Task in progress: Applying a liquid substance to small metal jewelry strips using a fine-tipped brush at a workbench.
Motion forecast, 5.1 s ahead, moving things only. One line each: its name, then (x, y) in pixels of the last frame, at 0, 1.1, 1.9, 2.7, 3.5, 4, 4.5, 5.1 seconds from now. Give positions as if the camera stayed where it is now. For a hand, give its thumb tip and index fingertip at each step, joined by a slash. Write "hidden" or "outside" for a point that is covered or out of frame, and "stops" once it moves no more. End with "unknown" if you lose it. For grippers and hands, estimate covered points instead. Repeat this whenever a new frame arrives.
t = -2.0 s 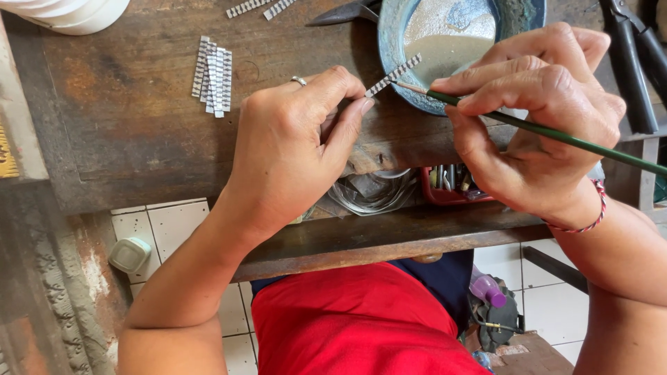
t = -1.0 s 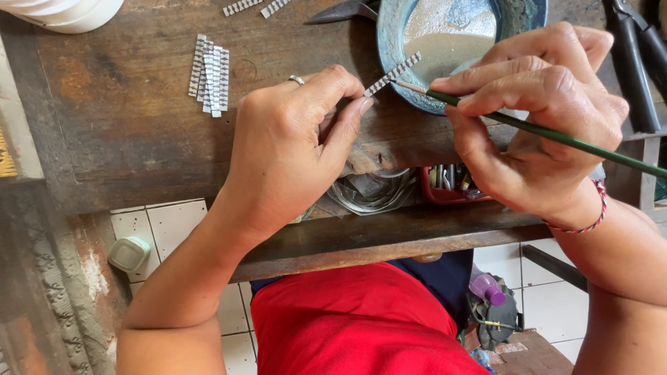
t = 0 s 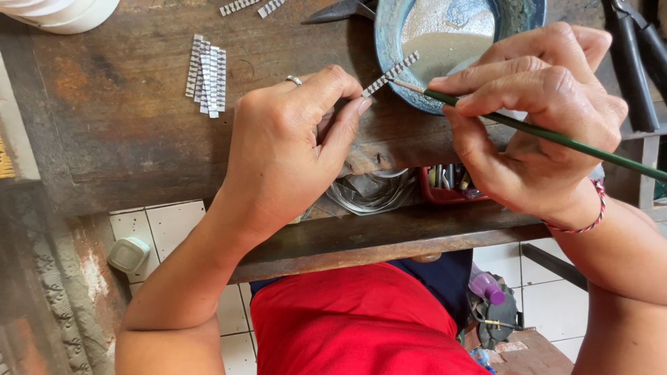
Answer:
green fine-tipped brush: (532, 129) outside (609, 7) (558, 120) (543, 137) (538, 138) stops
left hand: (360, 99)/(350, 110) (355, 95)/(356, 102) (356, 93)/(356, 96) (362, 96)/(358, 105) stops
right hand: (459, 91)/(469, 110) outside (535, 10)/outside (473, 98)/(492, 102) (462, 95)/(468, 115) (458, 94)/(460, 114) stops

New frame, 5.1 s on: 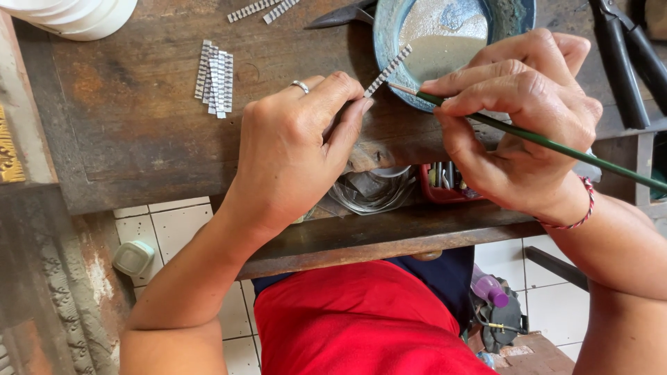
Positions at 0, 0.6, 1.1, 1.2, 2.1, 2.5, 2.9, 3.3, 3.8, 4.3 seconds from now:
small segmented silver strip: (388, 71) (388, 70) (388, 69) (388, 69) (394, 60) (448, 32) (409, 50) (400, 61) (413, 67) (403, 59)
green fine-tipped brush: (527, 134) (527, 135) (525, 134) (525, 134) (615, 9) (641, 8) outside outside outside (591, 4)
left hand: (360, 95)/(356, 103) (362, 96)/(357, 104) (362, 95)/(357, 104) (362, 95)/(357, 104) (366, 89)/(363, 99) (407, 63)/(405, 74) (379, 77)/(378, 80) (372, 84)/(370, 87) (384, 91)/(381, 98) (377, 88)/(372, 97)
right hand: (452, 93)/(454, 112) (451, 95)/(453, 111) (451, 94)/(453, 111) (451, 95)/(455, 112) (568, 15)/outside (558, 12)/outside (555, 1)/outside outside/(557, 3) (534, 2)/outside (525, 11)/(544, 10)

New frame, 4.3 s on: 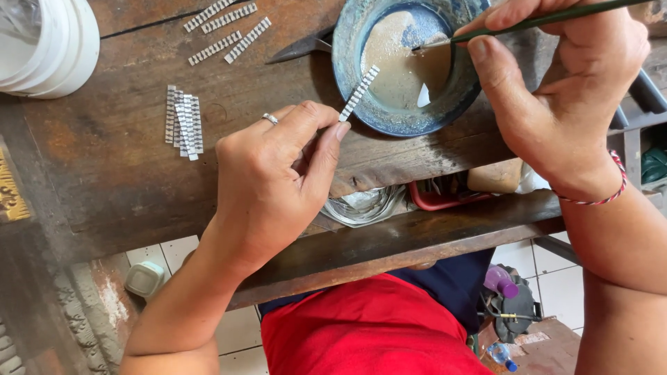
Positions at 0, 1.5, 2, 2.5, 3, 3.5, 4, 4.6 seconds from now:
green fine-tipped brush: (544, 20) (532, 37) (500, 159) (491, 168) (489, 170) stops
left hand: (337, 123)/(333, 132) (338, 126)/(335, 139) (336, 128)/(331, 143) stops
right hand: (480, 29)/(499, 28) (487, 47)/(515, 36) (426, 130)/(436, 141) (419, 128)/(425, 146) (413, 132)/(418, 145) stops

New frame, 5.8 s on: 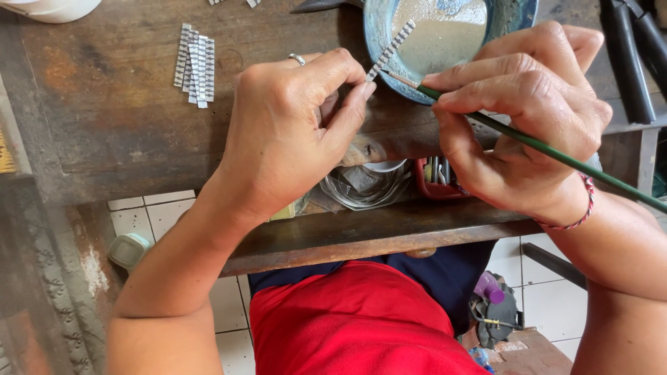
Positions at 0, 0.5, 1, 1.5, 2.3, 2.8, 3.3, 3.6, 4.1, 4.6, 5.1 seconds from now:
green fine-tipped brush: (521, 136) (522, 141) (530, 128) outside outside outside outside outside (532, 139) (526, 151) (525, 150)
left hand: (361, 85)/(352, 102) (364, 84)/(355, 100) (363, 82)/(354, 97) (367, 79)/(364, 90) (367, 79)/(362, 92) (367, 80)/(362, 94) stops
right hand: (448, 88)/(452, 105) (445, 90)/(447, 106) (458, 88)/(469, 96) outside (529, 1)/outside outside/(527, 3) outside/(532, 4) outside (451, 89)/(460, 106) (437, 92)/(441, 108) (436, 90)/(439, 106)

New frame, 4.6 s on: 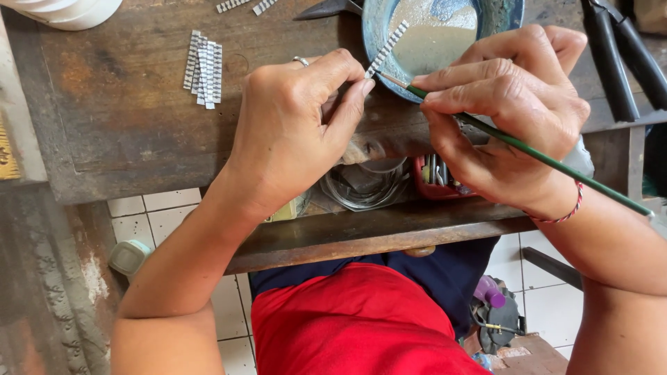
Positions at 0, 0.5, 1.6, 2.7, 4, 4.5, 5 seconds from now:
small segmented silver strip: (387, 49) (387, 49) (386, 49) (386, 49) (399, 80) (402, 92) (399, 86)
green fine-tipped brush: (514, 143) (513, 142) (514, 143) (514, 145) hidden hidden (528, 2)
left hand: (364, 80)/(357, 95) (364, 80)/(356, 95) (365, 82)/(355, 96) (364, 82)/(355, 96) (371, 92)/(365, 101) (374, 94)/(369, 106) (368, 89)/(364, 100)

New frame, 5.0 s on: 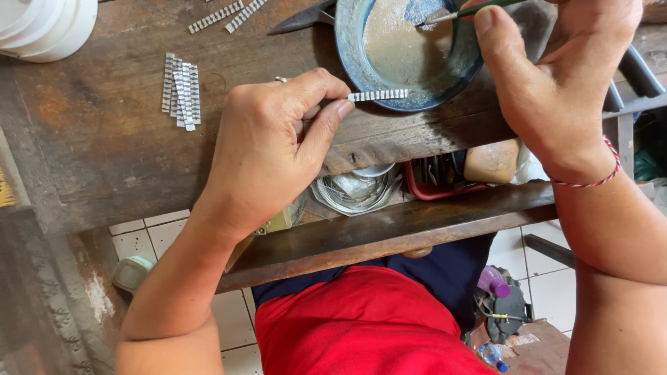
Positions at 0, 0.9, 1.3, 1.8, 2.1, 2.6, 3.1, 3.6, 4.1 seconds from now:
small segmented silver strip: (377, 96) (375, 100) (375, 101) (376, 101) (376, 101) (373, 96) (373, 93) (371, 87) (361, 63)
green fine-tipped brush: (500, 2) (507, 81) (505, 83) (504, 84) (503, 85) (516, 52) (510, 66) (547, 26) outside
left hand: (347, 101)/(343, 113) (346, 103)/(338, 110) (345, 102)/(337, 112) (347, 102)/(338, 113) (347, 102)/(338, 113) (346, 100)/(339, 112) (342, 99)/(339, 111) (341, 98)/(337, 107) (333, 91)/(333, 106)
right hand: outside (426, 83)/(456, 81) (419, 85)/(447, 83) (420, 85)/(448, 83) (421, 88)/(449, 87) (460, 62)/(507, 43) (437, 71)/(468, 68) (486, 27)/(533, 11) outside

